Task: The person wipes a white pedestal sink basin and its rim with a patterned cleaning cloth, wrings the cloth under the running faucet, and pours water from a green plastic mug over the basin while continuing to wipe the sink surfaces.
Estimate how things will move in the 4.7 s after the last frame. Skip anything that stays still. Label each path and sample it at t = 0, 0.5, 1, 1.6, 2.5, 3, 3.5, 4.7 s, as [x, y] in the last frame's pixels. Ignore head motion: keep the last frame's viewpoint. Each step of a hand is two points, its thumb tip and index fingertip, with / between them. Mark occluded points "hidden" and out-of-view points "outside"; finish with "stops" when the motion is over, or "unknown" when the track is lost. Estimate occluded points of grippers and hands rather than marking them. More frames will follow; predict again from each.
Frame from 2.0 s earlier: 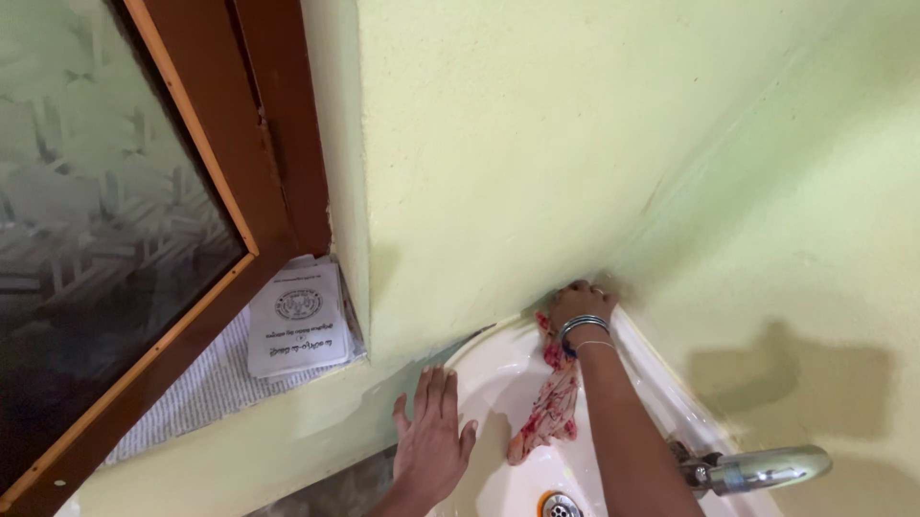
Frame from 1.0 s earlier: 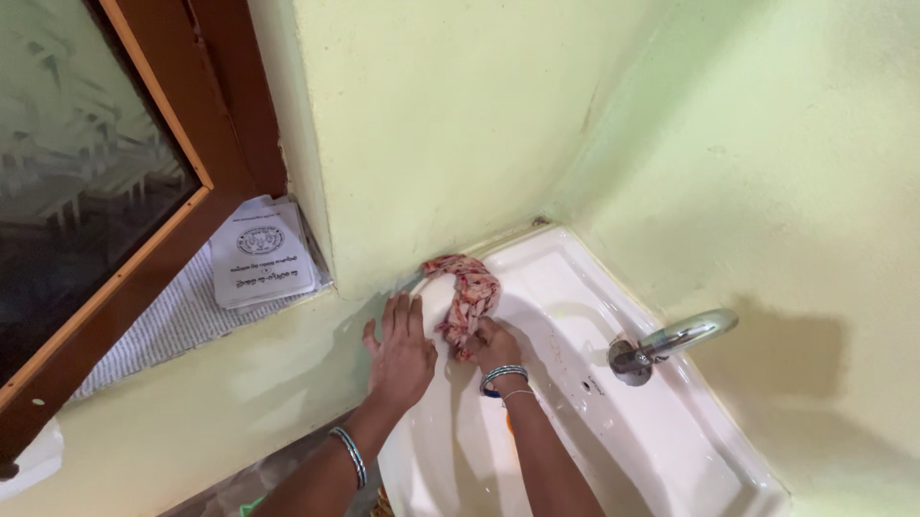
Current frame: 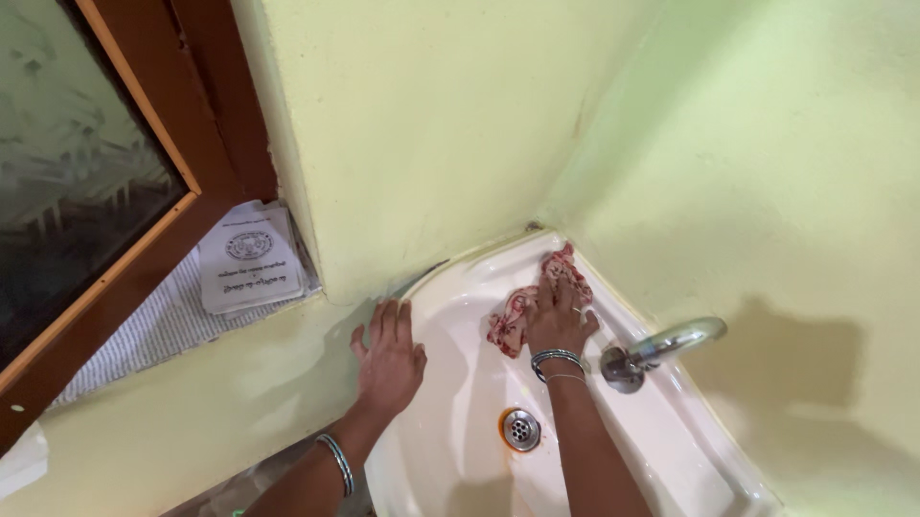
red patterned cleaning cloth: [535, 302] [562, 353] [644, 449] [517, 510] [483, 347] outside [471, 345] [508, 364]
left hand: [420, 350]/[404, 303] [422, 350]/[409, 301] [419, 396]/[407, 341] outside/[371, 484] [454, 429]/[433, 386] [452, 440]/[444, 399] [452, 437]/[439, 397] [455, 439]/[431, 390]
right hand: [528, 306]/[544, 278] [562, 384]/[575, 340] [658, 483]/[660, 448] outside [502, 368]/[490, 352] outside [452, 346]/[459, 331] [513, 395]/[496, 361]

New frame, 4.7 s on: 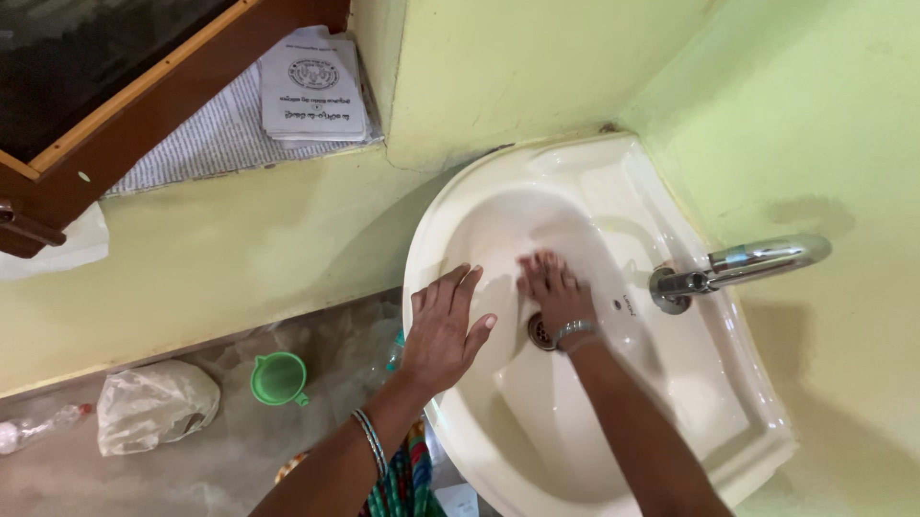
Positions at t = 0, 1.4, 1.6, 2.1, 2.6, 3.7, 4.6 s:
red patterned cleaning cloth: [540, 273] [530, 318] [545, 386] [594, 411] [524, 355] stops
green plastic mug: [279, 379] [279, 379] [279, 379] [279, 379] [279, 379] [279, 379] [322, 512]
left hand: [492, 317]/[475, 268] [451, 403]/[448, 346] [451, 401]/[448, 343] [303, 473]/[292, 415] outside/[249, 499] [289, 428]/[271, 397] outside/[325, 516]
right hand: [541, 302]/[532, 266] [515, 332]/[529, 306] [536, 402]/[539, 386] [607, 433]/[602, 418] [335, 491]/[322, 481] [287, 402]/[312, 378] [342, 514]/[347, 509]

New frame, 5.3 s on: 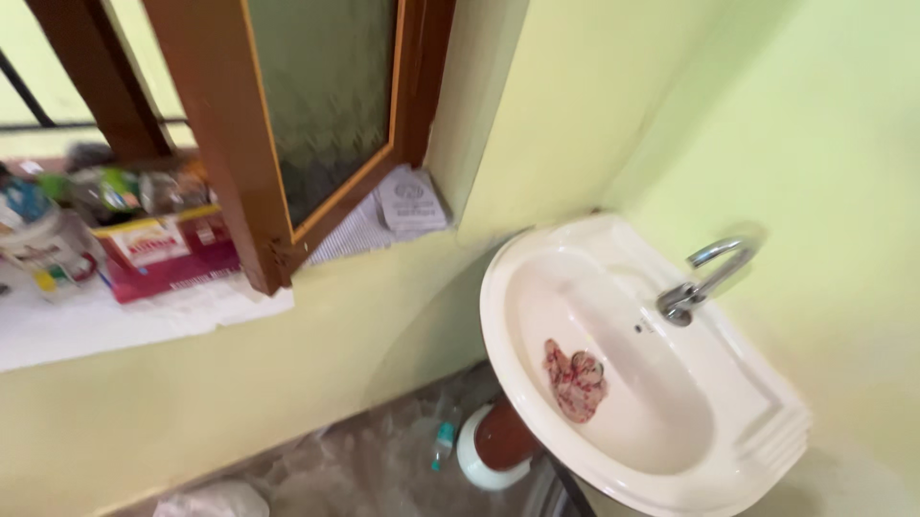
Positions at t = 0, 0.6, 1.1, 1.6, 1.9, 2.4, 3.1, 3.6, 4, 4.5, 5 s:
red patterned cleaning cloth: [575, 382] [575, 382] [575, 382] [575, 382] [575, 382] [575, 382] [569, 378] [529, 358] [503, 299] [406, 323] [461, 361]
green plastic mug: outside outside [535, 458] [590, 350] [586, 303] [612, 237] [623, 228] stops
wood-framed frosted glass window shutter: [316, 101] [316, 101] [316, 101] [316, 101] [316, 101] [316, 101] [316, 101] [316, 101] [316, 101] [348, 10] [474, 89]

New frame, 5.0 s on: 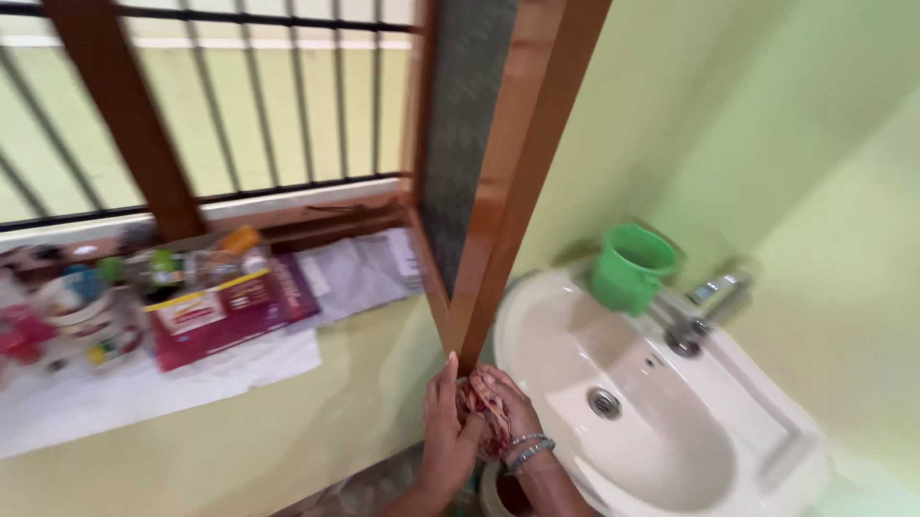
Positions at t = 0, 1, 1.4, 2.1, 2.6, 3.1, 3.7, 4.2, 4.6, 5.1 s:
red patterned cleaning cloth: [484, 411] [689, 328] [729, 218] [633, 254] [611, 274] [672, 220] [690, 180] [680, 218] [677, 217] [660, 236]
wood-framed frosted glass window shutter: [482, 158] [519, 172] [517, 150] stops
left hand: [472, 420]/[449, 356] [564, 400]/[537, 327] [606, 441]/[580, 376] [640, 331]/[618, 281] [633, 331]/[620, 278] [627, 281]/[617, 252] [616, 224]/[621, 230] [635, 204]/[647, 212] [644, 206]/[650, 217] [637, 212]/[634, 230]
right hand: [492, 379]/[478, 368] [665, 317]/[654, 298] [696, 204]/[695, 188] [634, 277]/[604, 261] [618, 296]/[611, 297] [663, 196]/[657, 199] [702, 148]/[701, 140] [659, 226]/[655, 188] [644, 247]/[645, 216] [637, 241]/[644, 235]

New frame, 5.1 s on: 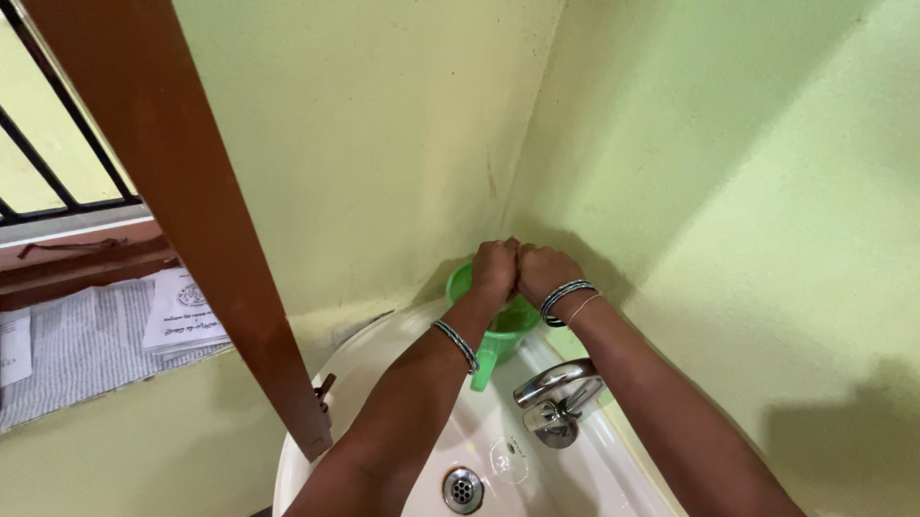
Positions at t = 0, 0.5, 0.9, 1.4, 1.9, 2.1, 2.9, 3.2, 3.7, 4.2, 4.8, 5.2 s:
red patterned cleaning cloth: [515, 280] [527, 262] [558, 354] outside [605, 476] [569, 447] outside outside outside outside outside outside
left hand: [517, 233]/[519, 254] [527, 220]/[529, 246] [550, 312]/[559, 308] [549, 515]/[549, 459] outside outside outside outside outside outside outside outside
right hand: [515, 273]/[526, 263] [525, 268]/[539, 251] [579, 376]/[595, 336] outside [546, 501]/[585, 456] [536, 474]/[563, 427] outside outside outside outside outside outside/[555, 516]

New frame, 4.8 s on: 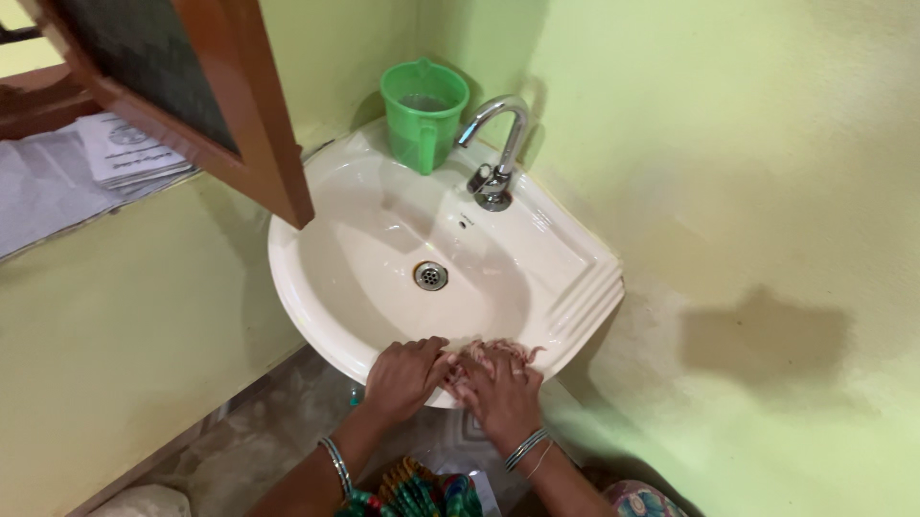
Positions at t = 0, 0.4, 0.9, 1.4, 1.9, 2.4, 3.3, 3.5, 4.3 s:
red patterned cleaning cloth: [489, 362] [498, 275] [521, 208] [497, 313] [465, 368] [369, 347] hidden hidden [376, 343]
left hand: [452, 357]/[441, 349] [453, 354]/[439, 354] [446, 358]/[434, 363] [441, 354]/[432, 355] [413, 412]/[403, 365] [369, 414]/[331, 361] [360, 318]/[308, 281] [355, 330]/[308, 283] [376, 426]/[343, 374]
right hand: [462, 385]/[464, 353] [507, 267]/[500, 268] [501, 238]/[505, 206] [487, 323]/[475, 313] [470, 393]/[457, 363] [366, 377]/[345, 353] [283, 157]/[278, 150] [278, 175]/[271, 166] [378, 380]/[352, 355]

